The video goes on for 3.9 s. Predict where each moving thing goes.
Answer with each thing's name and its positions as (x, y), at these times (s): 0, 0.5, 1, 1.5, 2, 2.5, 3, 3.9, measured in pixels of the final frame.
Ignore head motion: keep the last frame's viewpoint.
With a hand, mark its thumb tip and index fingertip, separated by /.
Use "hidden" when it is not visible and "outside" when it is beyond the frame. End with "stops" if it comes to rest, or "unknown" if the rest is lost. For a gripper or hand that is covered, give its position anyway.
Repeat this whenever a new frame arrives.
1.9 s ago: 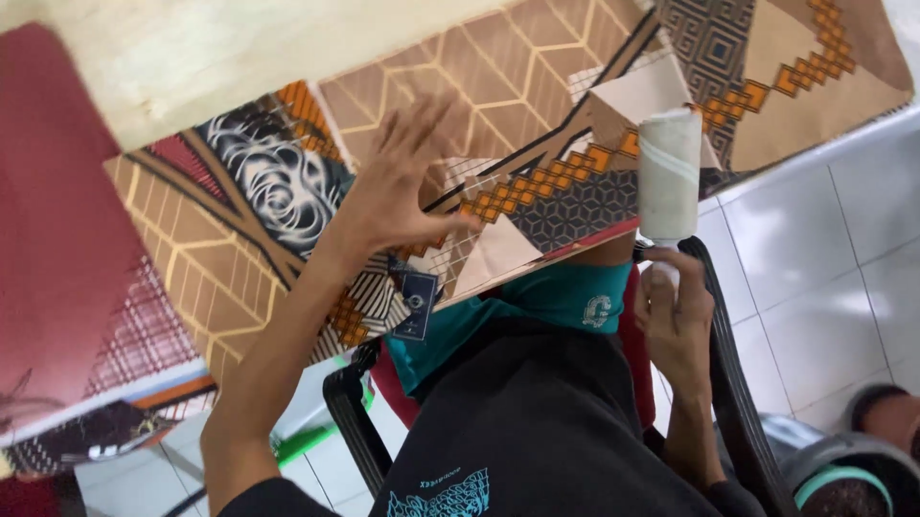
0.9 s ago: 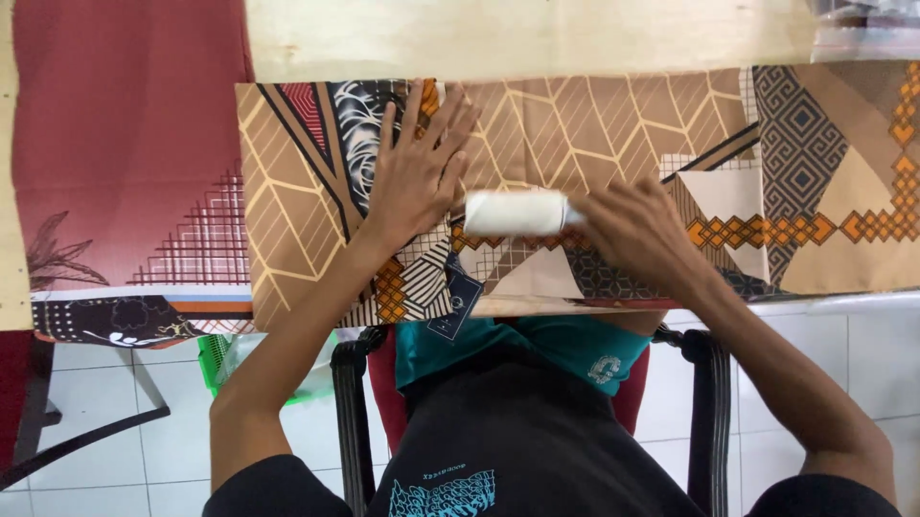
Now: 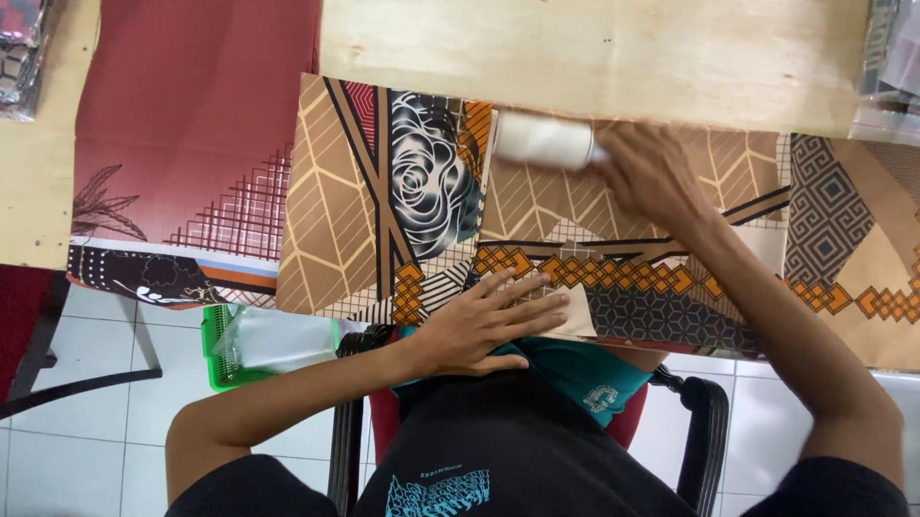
white lint roller: (558, 144) (557, 130) (564, 167) (548, 312) (540, 350) (548, 376) (551, 371) (517, 13)
left hand: (532, 369)/(568, 319) (532, 373)/(565, 320) (502, 145)/(530, 108) (513, 154)/(536, 116) (512, 154)/(536, 116) (514, 156)/(536, 115) (512, 157)/(532, 115) (312, 278)/(285, 271)
right hand: (593, 167)/(598, 152) (589, 149)/(600, 139) (599, 188)/(606, 172) (591, 322)/(589, 314) (585, 360)/(582, 343) (593, 389)/(586, 368) (597, 378)/(583, 348) (553, 37)/outside

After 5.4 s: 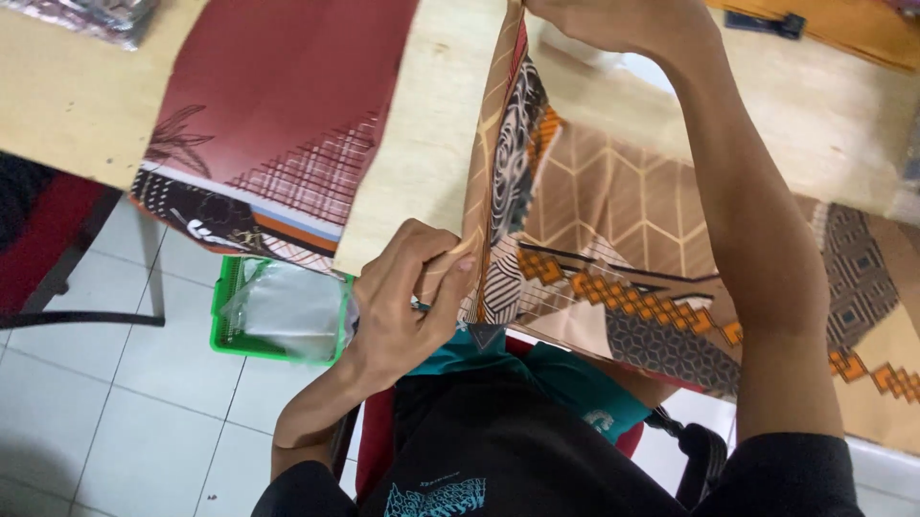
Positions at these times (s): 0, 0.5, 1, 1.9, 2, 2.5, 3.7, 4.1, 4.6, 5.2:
white lint roller: (611, 60) (611, 60) (611, 60) (611, 60) (611, 60) (611, 60) (611, 60) (611, 60) (611, 60) (612, 33)
brown geometric-patterned scarf: (654, 261) (699, 271) (710, 275) (721, 285) (718, 285) (719, 287) (721, 278) (723, 276) (732, 284) (732, 284)
left hand: (463, 253)/(468, 251) (676, 313)/(699, 317) (632, 330)/(680, 320) (531, 338)/(566, 336) (535, 344)/(562, 326) (560, 344)/(574, 320) (525, 319)/(545, 321) (514, 386)/(547, 326) (603, 225)/(615, 151) (596, 274)/(617, 201)

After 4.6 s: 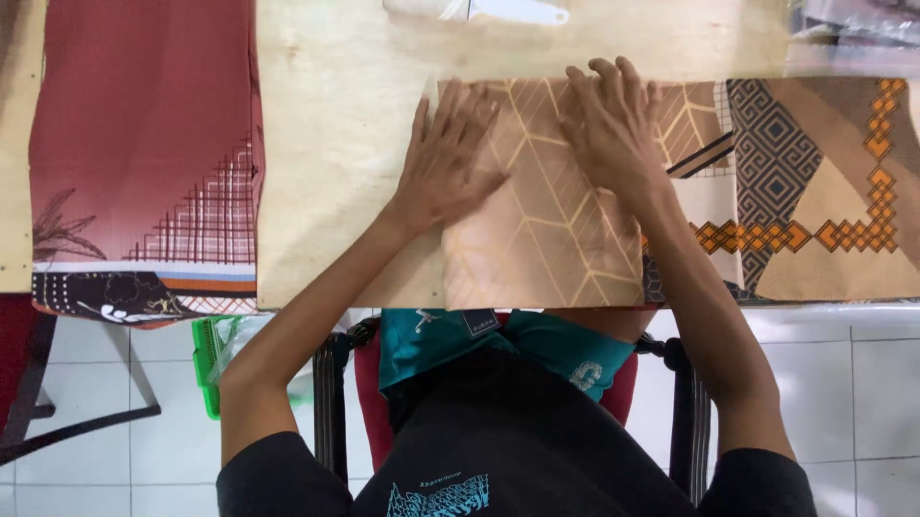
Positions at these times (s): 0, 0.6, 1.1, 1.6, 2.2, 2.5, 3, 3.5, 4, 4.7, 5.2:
white lint roller: (463, 7) outside (496, 106) (608, 86) (507, 173) (474, 226) (477, 270) (591, 274) (614, 292) (692, 238) (619, 283)
left hand: (513, 174)/(498, 97) (520, 226)/(515, 147) (480, 147)/(469, 89) (483, 153)/(467, 89) (469, 66)/(494, 54) (515, 155)/(543, 140) (513, 165)/(543, 142) (506, 295)/(521, 229) (503, 314)/(518, 241) (513, 314)/(533, 268) (532, 293)/(546, 225)
right hand: (557, 117)/(571, 70) (488, 18)/(490, 7) (508, 171)/(515, 160) (598, 155)/(615, 145) (559, 213)/(559, 182) (524, 260)/(520, 230) (520, 294)/(517, 270) (578, 348)/(585, 348) (605, 348)/(602, 350) (636, 287)/(640, 301) (596, 340)/(591, 336)

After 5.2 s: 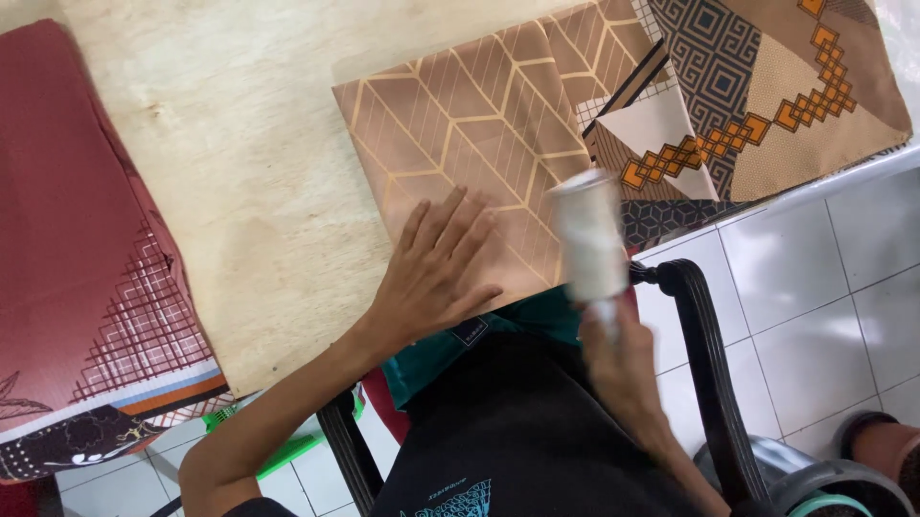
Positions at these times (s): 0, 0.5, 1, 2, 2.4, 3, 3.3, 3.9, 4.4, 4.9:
white lint roller: (592, 251) (668, 213) (606, 90) (594, 218) (628, 223) (598, 127) (560, 92) (521, 56) (454, 62) (388, 119)
left hand: (508, 291)/(498, 215) (505, 291)/(494, 208) (546, 112)/(579, 42) (550, 96)/(578, 51) (565, 81)/(582, 12) (625, 296)/(667, 238) (621, 285)/(653, 221) (618, 287)/(652, 223) (622, 294)/(661, 227) (502, 297)/(522, 238)
right hand: (587, 312)/(581, 307) (676, 272)/(657, 274) (650, 108)/(652, 96) (642, 224)/(628, 205) (680, 226)/(672, 214) (648, 139)/(637, 117) (605, 90)/(606, 81) (572, 66)/(586, 66) (507, 75)/(507, 61) (435, 118)/(431, 104)

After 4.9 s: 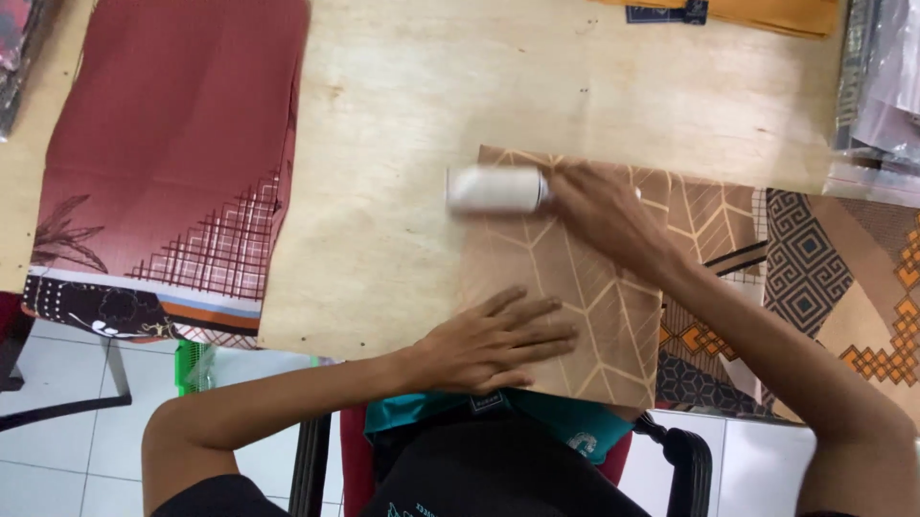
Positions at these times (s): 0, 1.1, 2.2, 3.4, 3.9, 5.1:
white lint roller: (510, 190) (499, 201) (490, 353) (673, 176) (645, 213) (756, 397)
left hand: (535, 388)/(578, 347) (520, 276)/(563, 232) (513, 225)/(547, 198) (609, 443)/(671, 400) (606, 444)/(672, 401) (650, 311)/(693, 274)
right hand: (549, 209)/(550, 196) (539, 223)/(545, 203) (538, 376)/(527, 357) (707, 199)/(711, 184) (682, 240)/(684, 231) (717, 453)/(744, 453)

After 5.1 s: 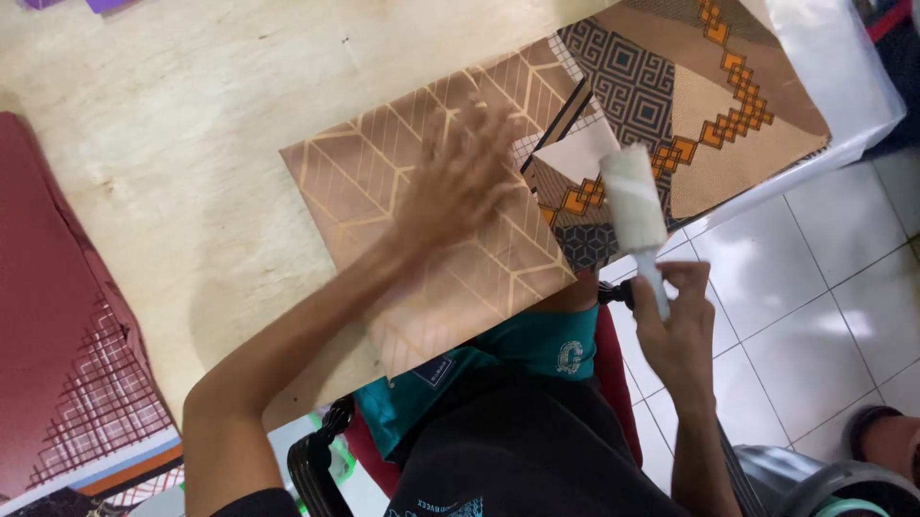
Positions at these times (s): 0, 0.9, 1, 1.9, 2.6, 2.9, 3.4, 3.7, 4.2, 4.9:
white lint roller: (637, 215) (703, 188) (660, 190) (570, 123) (515, 99) (588, 58) (518, 94) (600, 47) (563, 75) (523, 100)
left hand: (514, 202)/(526, 146) (564, 293)/(557, 213) (566, 288)/(553, 212) (513, 132)/(479, 58) (509, 132)/(469, 63) stops
right hand: (635, 283)/(655, 268) (700, 242)/(720, 235) (673, 253)/(691, 238) (585, 185)/(592, 168) (542, 153)/(542, 148) (598, 114)/(601, 107) (539, 148)/(541, 142) (609, 103)/(613, 98) (574, 125)/(578, 124) (551, 152)/(554, 144)

